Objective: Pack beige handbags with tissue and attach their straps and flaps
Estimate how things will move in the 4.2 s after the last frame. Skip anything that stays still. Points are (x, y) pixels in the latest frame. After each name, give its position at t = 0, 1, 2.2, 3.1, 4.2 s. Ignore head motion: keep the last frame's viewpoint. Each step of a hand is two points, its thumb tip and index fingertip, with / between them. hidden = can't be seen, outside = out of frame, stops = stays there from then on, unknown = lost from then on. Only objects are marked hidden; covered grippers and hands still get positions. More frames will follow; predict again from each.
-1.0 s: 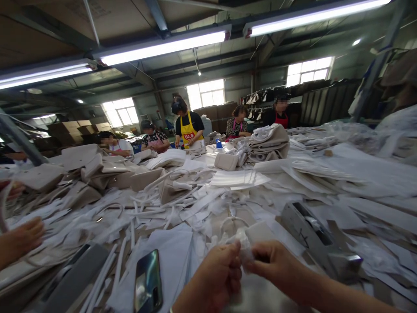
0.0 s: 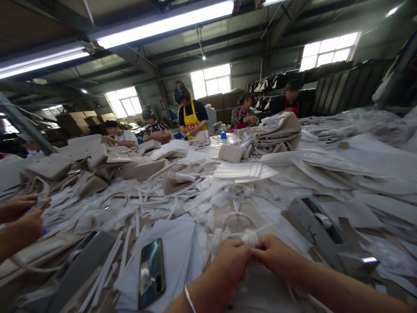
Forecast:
beige handbag: (255, 280) (255, 280) (249, 244) (246, 253) (243, 252)
tissue-wrapped strap bundle: (249, 241) (258, 243) (292, 282) (302, 291) (283, 270)
left hand: (256, 257)/(256, 256) (265, 243)/(267, 256) (279, 279)/(285, 294) outside (290, 297)/(286, 302)
right hand: (242, 254)/(249, 266) (292, 263)/(298, 270) outside/(287, 306) outside (351, 290)/(338, 291)

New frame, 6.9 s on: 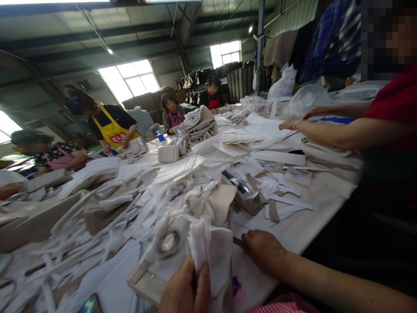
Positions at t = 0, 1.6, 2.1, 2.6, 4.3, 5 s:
beige handbag: (186, 252) (166, 265) (165, 266) (164, 267) (173, 261) (166, 270)
tissue-wrapped strap bundle: (200, 245) (203, 249) (202, 252) (201, 255) (201, 250) (196, 255)
left hand: (204, 264)/(208, 261) (203, 276)/(203, 271) unknown
right hand: (249, 249)/(247, 247) (198, 276)/(199, 273) unknown

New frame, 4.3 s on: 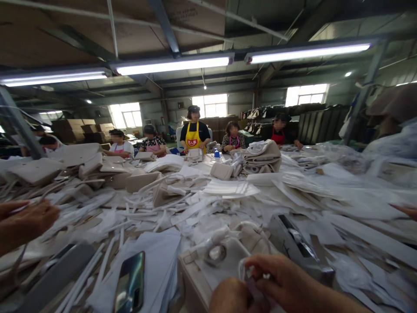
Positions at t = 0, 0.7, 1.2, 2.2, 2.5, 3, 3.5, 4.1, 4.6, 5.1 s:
tissue-wrapped strap bundle: (251, 276) (250, 276) (252, 278) (249, 274) (249, 274) (251, 276) (254, 273) (264, 278) (265, 278) (268, 284)
left hand: (263, 303)/outside (265, 301)/outside (266, 304)/outside (266, 301)/outside (271, 304)/outside (266, 298)/outside (266, 295)/outside (255, 290)/(252, 305) (255, 289)/(251, 304) (257, 296)/(255, 304)
right hand: (262, 285)/(245, 273) (257, 287)/(250, 292) (255, 281)/(257, 296) (258, 290)/(262, 297) (261, 293)/(258, 298) (267, 304)/(254, 290) (274, 301)/(260, 291) (325, 248)/(322, 257) (339, 279)/(343, 294) (293, 303)/outside

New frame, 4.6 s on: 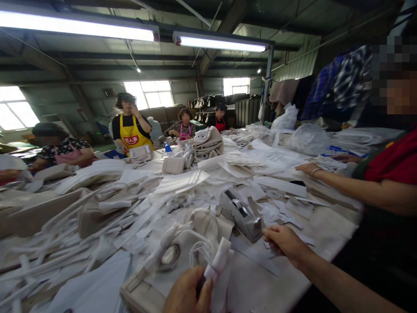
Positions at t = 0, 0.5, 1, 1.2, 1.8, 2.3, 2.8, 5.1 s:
beige handbag: (177, 268) (178, 272) (175, 274) (175, 272) (176, 274) (176, 278) (173, 274) (205, 262)
tissue-wrapped strap bundle: (215, 261) (217, 267) (214, 267) (215, 266) (217, 267) (209, 264) (207, 267) hidden
left hand: (207, 278)/(205, 295) (208, 285)/(208, 293) (208, 288)/(208, 291) (208, 291)/(208, 292) (208, 290)/(208, 289) (207, 282)/(210, 293) (205, 287)/(211, 296) (195, 246)/(197, 240)
right hand: (263, 229)/(266, 238) (234, 272)/(243, 286) (207, 280)/(221, 294) (207, 279)/(223, 293) (209, 286)/(223, 295) (210, 281)/(210, 281) (207, 284)/(208, 284) unknown

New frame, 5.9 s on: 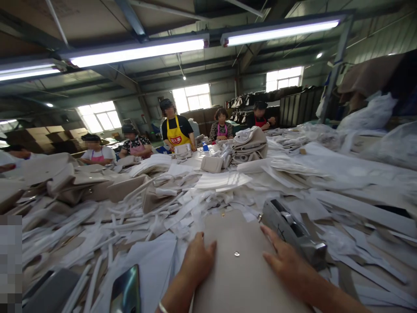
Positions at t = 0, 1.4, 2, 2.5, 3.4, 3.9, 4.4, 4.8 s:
white tissue sheet: hidden (151, 285) (156, 279) (154, 279) (152, 280) (151, 278) (154, 276) (149, 278)
left hand: (211, 242)/(207, 239) (157, 289)/(154, 280) (162, 268)/(158, 273) (158, 269)/(155, 280) (158, 268)/(155, 279) (153, 279)/(154, 279) (154, 273)/(152, 278) (148, 274)/(148, 277)

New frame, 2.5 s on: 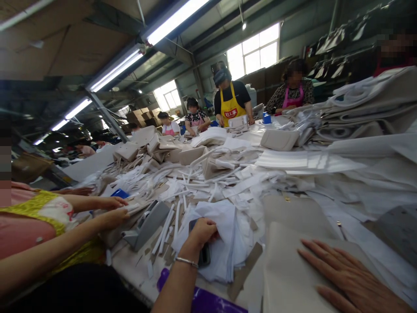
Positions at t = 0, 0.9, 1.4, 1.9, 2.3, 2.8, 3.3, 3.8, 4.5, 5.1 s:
white tissue sheet: (218, 230) (218, 231) (217, 229) (218, 228) (216, 229) (213, 229) (224, 215) (248, 216) (323, 211) (303, 217)
left hand: (221, 225)/(219, 231) (221, 224)/(219, 231) (217, 230)/(219, 231) (219, 227)/(217, 230) (215, 226)/(215, 228) (205, 236)/(193, 221) (203, 233)/(200, 222) (242, 234)/(240, 215) (292, 222)/(304, 226) (294, 231)/(282, 192)

